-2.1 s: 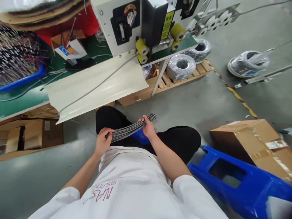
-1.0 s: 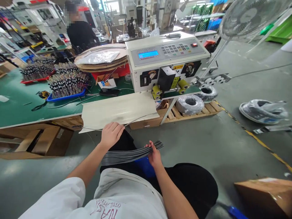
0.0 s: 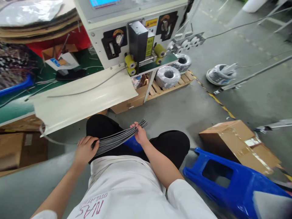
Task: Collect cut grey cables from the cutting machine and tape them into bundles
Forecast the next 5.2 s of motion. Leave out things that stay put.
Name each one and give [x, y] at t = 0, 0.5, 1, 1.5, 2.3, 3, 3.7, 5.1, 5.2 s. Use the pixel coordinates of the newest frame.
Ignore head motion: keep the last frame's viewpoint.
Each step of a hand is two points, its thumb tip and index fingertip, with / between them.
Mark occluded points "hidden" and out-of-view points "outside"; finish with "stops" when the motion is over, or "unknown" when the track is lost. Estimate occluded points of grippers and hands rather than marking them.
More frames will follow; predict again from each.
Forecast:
bundle of cut grey cables: [119, 139] [118, 139] [114, 143] [116, 142] [119, 139] stops
cut grey cable: [90, 89] [90, 89] [89, 100] [89, 126] [90, 152] [87, 153] hidden hidden hidden
cut grey cable: hidden hidden hidden hidden hidden [91, 92] [91, 92] [95, 117] [98, 126]
left hand: [98, 142]/[98, 140] [98, 143]/[99, 141] [103, 116]/[101, 104] unknown

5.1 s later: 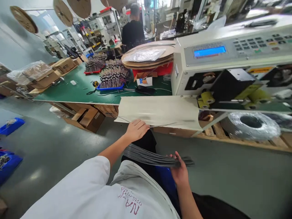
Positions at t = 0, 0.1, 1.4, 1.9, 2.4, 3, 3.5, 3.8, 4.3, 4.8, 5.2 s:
bundle of cut grey cables: [153, 159] [152, 157] [159, 159] [158, 160] [156, 160] [153, 158] [156, 159] stops
cut grey cable: [145, 126] [143, 134] hidden hidden hidden hidden hidden hidden hidden hidden hidden
cut grey cable: hidden hidden [150, 111] [150, 111] [151, 116] [143, 132] [134, 149] [137, 148] hidden hidden hidden
left hand: [147, 130]/[148, 127] [145, 137]/[147, 135] [138, 150]/[140, 147] [150, 152]/[153, 149] [162, 124]/[161, 112] [141, 134]/[143, 132] [145, 158]/[147, 155] [143, 156]/[146, 153] [131, 142]/[132, 144] [156, 134]/[160, 129] [165, 120]/[159, 106]

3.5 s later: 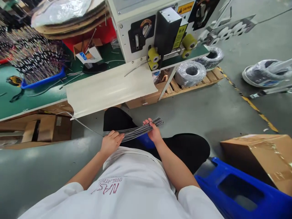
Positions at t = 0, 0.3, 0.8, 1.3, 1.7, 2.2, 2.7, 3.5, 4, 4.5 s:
cut grey cable: [136, 68] [136, 68] [136, 68] [136, 68] [111, 90] [114, 104] [111, 136] [101, 133] hidden hidden
cut grey cable: hidden hidden hidden hidden hidden hidden hidden [111, 92] [111, 92] [103, 95]
left hand: [122, 137]/[124, 134] [121, 137]/[123, 132] [106, 130]/[108, 131] [121, 112]/[124, 105] [124, 95]/[112, 82] [119, 104]/[117, 100] [124, 136]/[124, 135] [110, 133]/[110, 128] [112, 133]/[112, 132] [124, 106]/[118, 91]

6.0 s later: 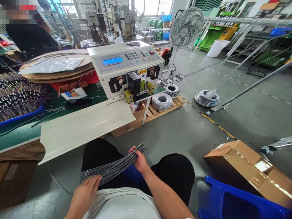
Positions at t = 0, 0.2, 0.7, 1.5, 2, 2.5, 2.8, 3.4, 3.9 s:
cut grey cable: [116, 102] [116, 102] [116, 102] [79, 131] [80, 147] [86, 185] [76, 188] [74, 191] [74, 176]
left hand: [99, 180]/[100, 178] [99, 177]/[99, 174] [99, 174]/[101, 168] [102, 133]/[95, 120] [84, 150]/[83, 149] [92, 186]/[96, 182] [86, 191]/[91, 187] [79, 191]/[81, 188] [80, 185]/[79, 185]

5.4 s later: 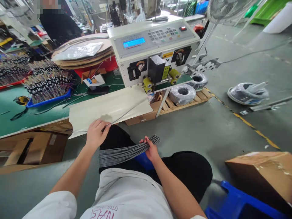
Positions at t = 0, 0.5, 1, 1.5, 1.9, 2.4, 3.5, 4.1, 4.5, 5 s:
cut grey cable: [109, 125] [107, 159] [99, 154] [96, 156] hidden hidden hidden hidden hidden hidden
cut grey cable: hidden hidden [111, 115] [111, 115] [111, 115] [111, 118] [109, 152] [109, 160] [104, 157] hidden
left hand: [111, 127]/[110, 125] [119, 157]/[120, 156] [113, 155]/[113, 150] [108, 153]/[108, 149] [110, 150]/[110, 149] [124, 125]/[122, 115] [120, 153]/[122, 151] [124, 161]/[126, 158] [120, 159]/[120, 153] [109, 154]/[111, 148]

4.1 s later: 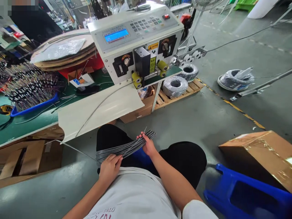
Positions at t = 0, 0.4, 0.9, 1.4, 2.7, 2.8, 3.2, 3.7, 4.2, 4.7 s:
bundle of cut grey cables: [125, 149] [128, 150] [125, 151] [123, 153] [126, 150] [125, 150] [121, 154] [125, 153] [127, 151] [125, 153]
cut grey cable: [106, 161] [100, 159] hidden hidden hidden hidden hidden hidden hidden hidden
cut grey cable: [100, 103] [100, 103] [100, 103] [98, 117] [101, 157] [99, 158] [93, 158] hidden hidden hidden
left hand: [121, 160]/[122, 157] [116, 159]/[116, 152] [105, 155]/[107, 149] [110, 124]/[104, 113] [113, 159]/[115, 154] [110, 159]/[112, 152] [104, 158]/[103, 151] [105, 154]/[106, 153] [111, 147]/[113, 145] [112, 116]/[101, 106]

